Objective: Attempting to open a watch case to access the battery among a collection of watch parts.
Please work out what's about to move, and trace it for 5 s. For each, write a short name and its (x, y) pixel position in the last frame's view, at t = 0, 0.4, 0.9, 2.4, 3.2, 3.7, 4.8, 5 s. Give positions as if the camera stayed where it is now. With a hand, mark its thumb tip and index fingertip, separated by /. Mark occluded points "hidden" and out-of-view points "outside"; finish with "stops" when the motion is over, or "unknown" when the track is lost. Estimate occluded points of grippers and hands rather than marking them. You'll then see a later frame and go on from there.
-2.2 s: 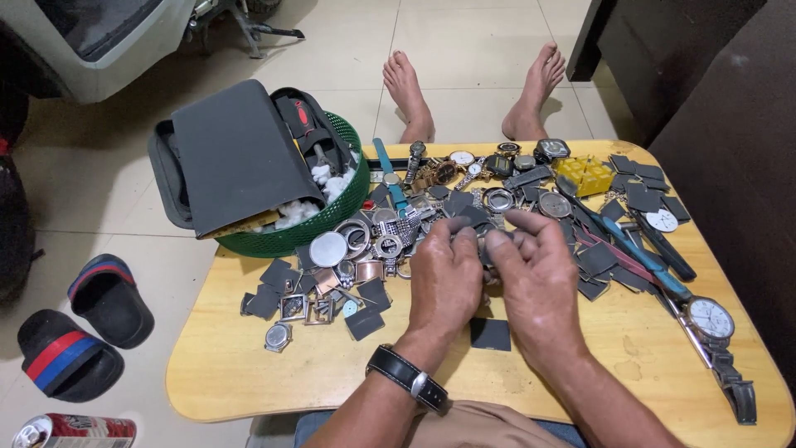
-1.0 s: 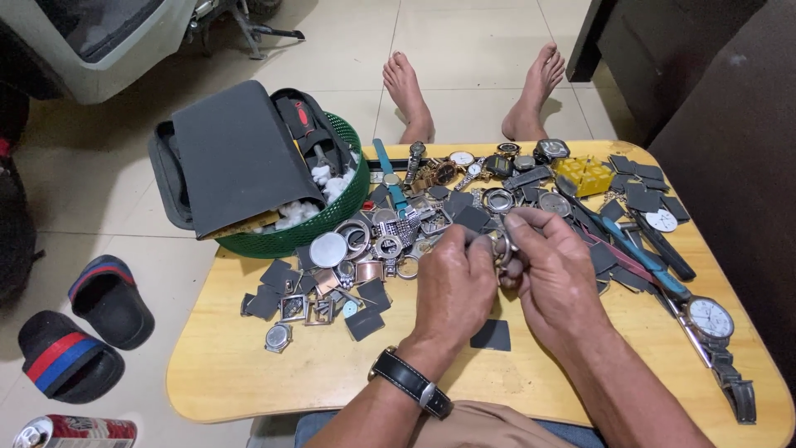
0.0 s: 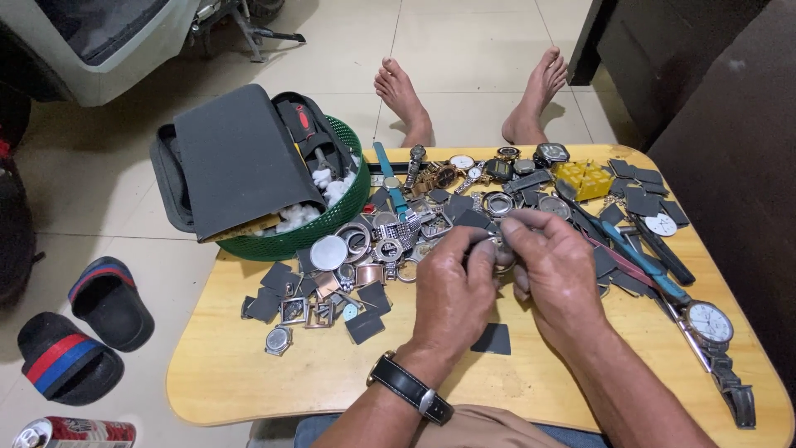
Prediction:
silver metal watch case: (501, 253) (500, 251) (501, 251) (484, 245) (487, 244) (484, 242) (498, 250) (493, 250)
small dark gray sandpaper piece: (496, 229) (495, 231) (506, 237) (495, 243) (501, 244) (502, 245) (501, 235) (495, 232)
left hand: (483, 245)/(494, 241) (485, 246)/(495, 243) (493, 251)/(499, 241) (470, 240)/(480, 226) (478, 238)/(488, 237) (471, 239)/(483, 242) (481, 243)/(496, 258) (476, 238)/(493, 254)

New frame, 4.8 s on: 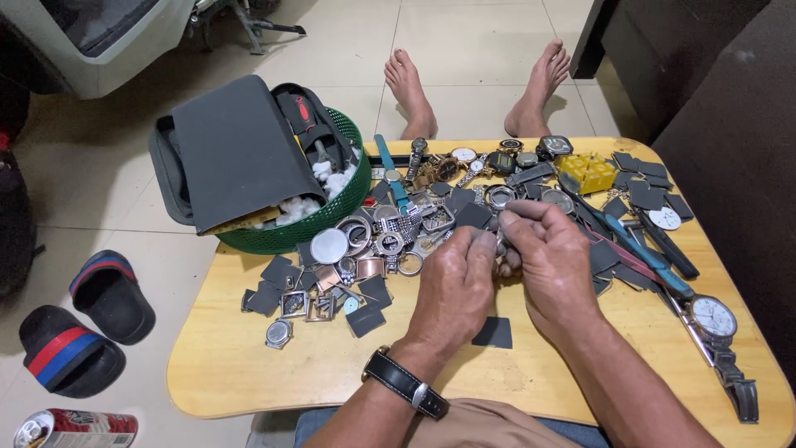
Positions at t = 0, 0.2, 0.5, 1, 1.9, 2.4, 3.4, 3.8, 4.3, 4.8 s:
small dark gray sandpaper piece: (502, 230) (496, 227) (497, 225) (501, 227) (502, 229) (506, 235) (520, 233) (526, 232) (521, 237) (520, 233)
right hand: (508, 216)/(514, 206) (505, 221)/(511, 209) (506, 220)/(511, 210) (507, 223)/(510, 211) (508, 219)/(520, 211) (512, 222)/(533, 210) (511, 233)/(519, 212) (515, 231)/(524, 209) (535, 225)/(550, 206) (512, 235)/(519, 212)

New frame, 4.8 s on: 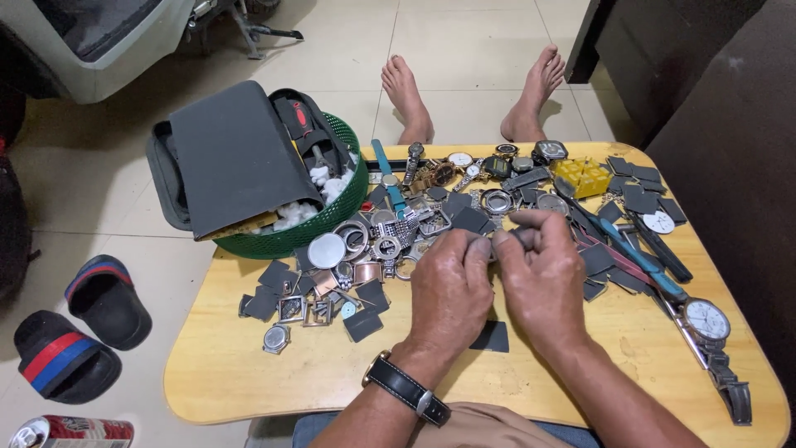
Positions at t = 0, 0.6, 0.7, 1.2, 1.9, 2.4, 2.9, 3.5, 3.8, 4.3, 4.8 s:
small dark gray sandpaper piece: (515, 236) (516, 232) (513, 236) (522, 233) (510, 230) (509, 230) (502, 228) (505, 236) (497, 242) (496, 234) (493, 237)
right hand: (507, 238)/(514, 216) (532, 217)/(547, 205) (513, 230)/(521, 218) (510, 235)/(524, 216) (506, 229)/(511, 217) (509, 232)/(513, 219) (505, 225)/(505, 213) (517, 224)/(526, 215) (510, 229)/(516, 220) (500, 229)/(506, 217) (500, 231)/(499, 224)

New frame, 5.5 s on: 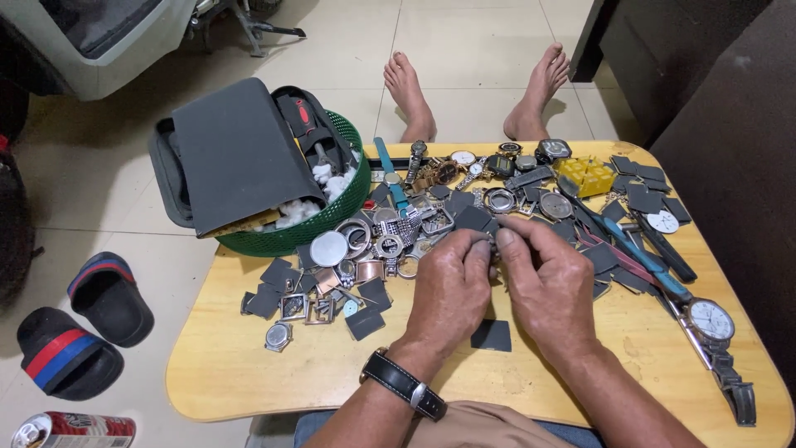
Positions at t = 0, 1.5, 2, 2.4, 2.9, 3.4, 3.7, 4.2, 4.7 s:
small dark gray sandpaper piece: (495, 230) (499, 237) (519, 229) (524, 231) (521, 237) (520, 239) (524, 233) (521, 235) (512, 232)
right hand: (506, 232)/(499, 221) (494, 239)/(499, 240) (513, 229)/(515, 214) (513, 234)/(517, 217) (510, 240)/(512, 222) (510, 241)/(512, 224) (514, 236)/(519, 218) (510, 236)/(516, 221) (521, 223)/(528, 208)

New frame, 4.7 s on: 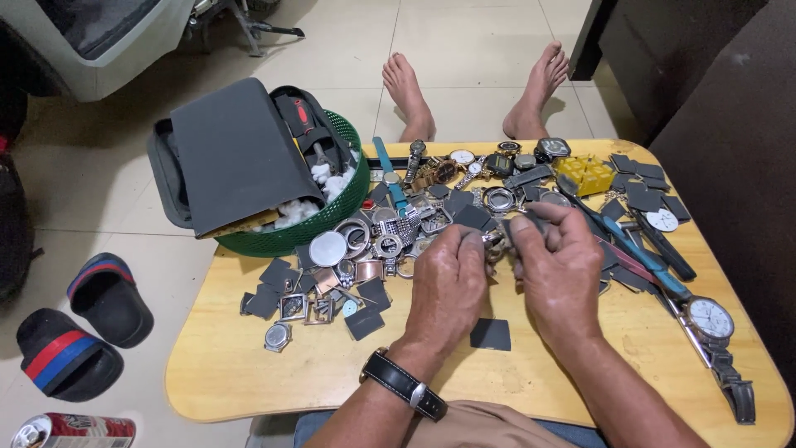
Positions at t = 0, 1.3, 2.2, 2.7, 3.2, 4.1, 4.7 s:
left hand: (466, 239)/(487, 247) (476, 238)/(493, 246) (481, 248)/(493, 251) (482, 248)/(490, 251) (480, 246)/(488, 246) (480, 244)/(491, 246) (487, 253)/(497, 251)
right hand: (519, 223)/(526, 208) (511, 224)/(515, 213) (501, 234)/(507, 222) (503, 230)/(507, 219) (500, 231)/(502, 222) (513, 217)/(520, 207) (508, 230)/(515, 218)

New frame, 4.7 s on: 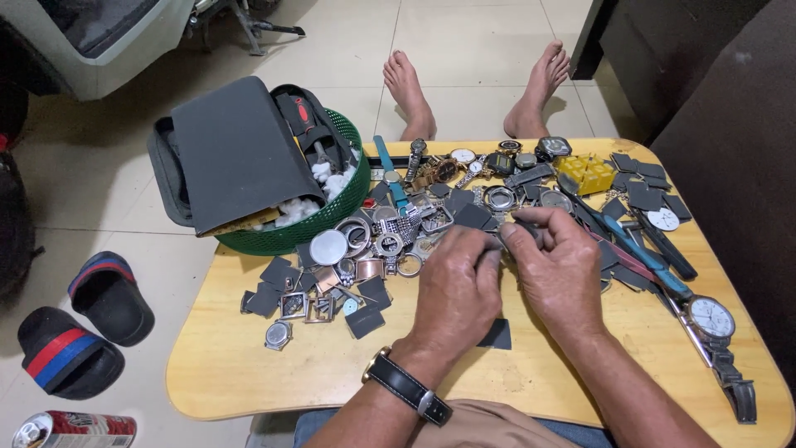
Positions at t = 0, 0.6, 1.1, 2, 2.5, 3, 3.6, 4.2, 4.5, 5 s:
small dark gray sandpaper piece: (524, 229) (529, 228) (524, 232) (526, 233) (523, 238) (517, 234) (523, 229) (525, 240) (525, 234) (512, 242)
left hand: (490, 252)/(499, 249) (493, 253)/(500, 250) (482, 247)/(493, 245) (480, 249)/(493, 246) (474, 248)/(492, 249) (478, 248)/(497, 249) (485, 251)/(499, 254) (475, 250)/(494, 251) (484, 251)/(499, 257) (476, 240)/(492, 244)

